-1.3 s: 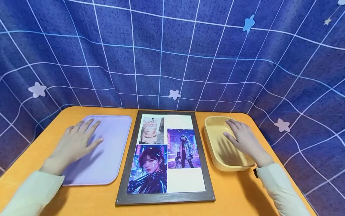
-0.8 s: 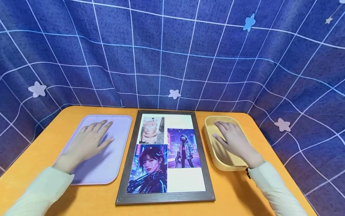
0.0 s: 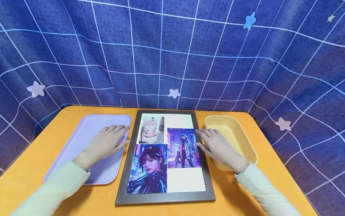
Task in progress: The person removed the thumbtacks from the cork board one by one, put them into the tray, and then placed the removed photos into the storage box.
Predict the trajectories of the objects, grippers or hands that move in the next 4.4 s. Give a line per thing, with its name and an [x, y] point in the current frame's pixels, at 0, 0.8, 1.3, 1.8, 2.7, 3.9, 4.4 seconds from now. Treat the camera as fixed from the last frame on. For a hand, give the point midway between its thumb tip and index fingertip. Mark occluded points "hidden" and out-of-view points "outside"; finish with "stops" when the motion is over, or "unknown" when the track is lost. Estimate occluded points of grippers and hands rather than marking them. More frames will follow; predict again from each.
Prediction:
left hand: [125, 134] [145, 134] [154, 134] [164, 132] [176, 133] [177, 130] [177, 130]
right hand: [194, 137] [184, 149] [182, 155] [182, 158] stops

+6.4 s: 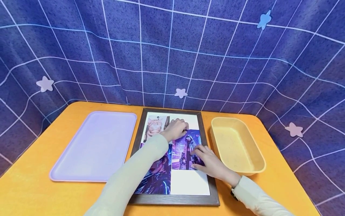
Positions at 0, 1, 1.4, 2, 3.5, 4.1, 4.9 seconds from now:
small metal thumbtack: [185, 130] [186, 130] [186, 131] [186, 129] [165, 124] [145, 122] [130, 125]
left hand: [183, 131] [184, 131] [184, 131] [184, 130] [161, 123] [141, 121] [126, 124]

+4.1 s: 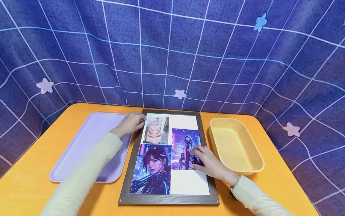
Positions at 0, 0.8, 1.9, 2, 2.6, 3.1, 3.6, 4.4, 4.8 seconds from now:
small metal thumbtack: [144, 122] [129, 125] [123, 127] [124, 127] hidden hidden [123, 129] stops
left hand: [141, 122] [126, 125] [121, 126] [121, 126] [130, 122] [142, 123] [155, 127] [170, 132] [173, 132]

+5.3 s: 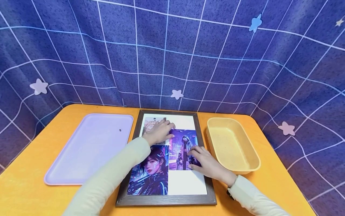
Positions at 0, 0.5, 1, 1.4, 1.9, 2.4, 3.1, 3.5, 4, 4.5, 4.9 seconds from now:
right hand: [184, 161] [184, 161] [187, 154] [193, 147] [207, 139] [222, 135] [243, 134] [248, 138] [248, 141] [247, 144] [247, 144]

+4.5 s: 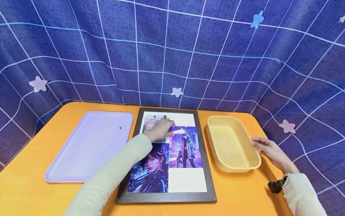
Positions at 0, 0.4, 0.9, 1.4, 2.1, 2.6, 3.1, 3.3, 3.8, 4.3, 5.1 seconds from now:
purple photo of a standing hooded figure: [185, 146] [185, 146] [185, 144] [185, 143] [185, 140] [185, 136] [187, 130] [188, 127] [200, 123] [215, 122] [228, 132]
left hand: [170, 130] [171, 130] [171, 125] [173, 121] [174, 116] [174, 112] [177, 107] [178, 103] [186, 98] [198, 98] [211, 108]

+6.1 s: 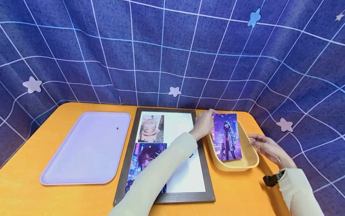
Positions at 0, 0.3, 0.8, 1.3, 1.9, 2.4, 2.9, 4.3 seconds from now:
purple photo of a standing hooded figure: [227, 136] [227, 140] [227, 142] [226, 147] stops
left hand: [211, 115] [212, 120] [212, 123] [212, 124] [209, 123] [198, 124] [184, 126] [147, 122]
right hand: [245, 140] [245, 140] [244, 140] [244, 140] [244, 140] [247, 139] [249, 134] [209, 129]

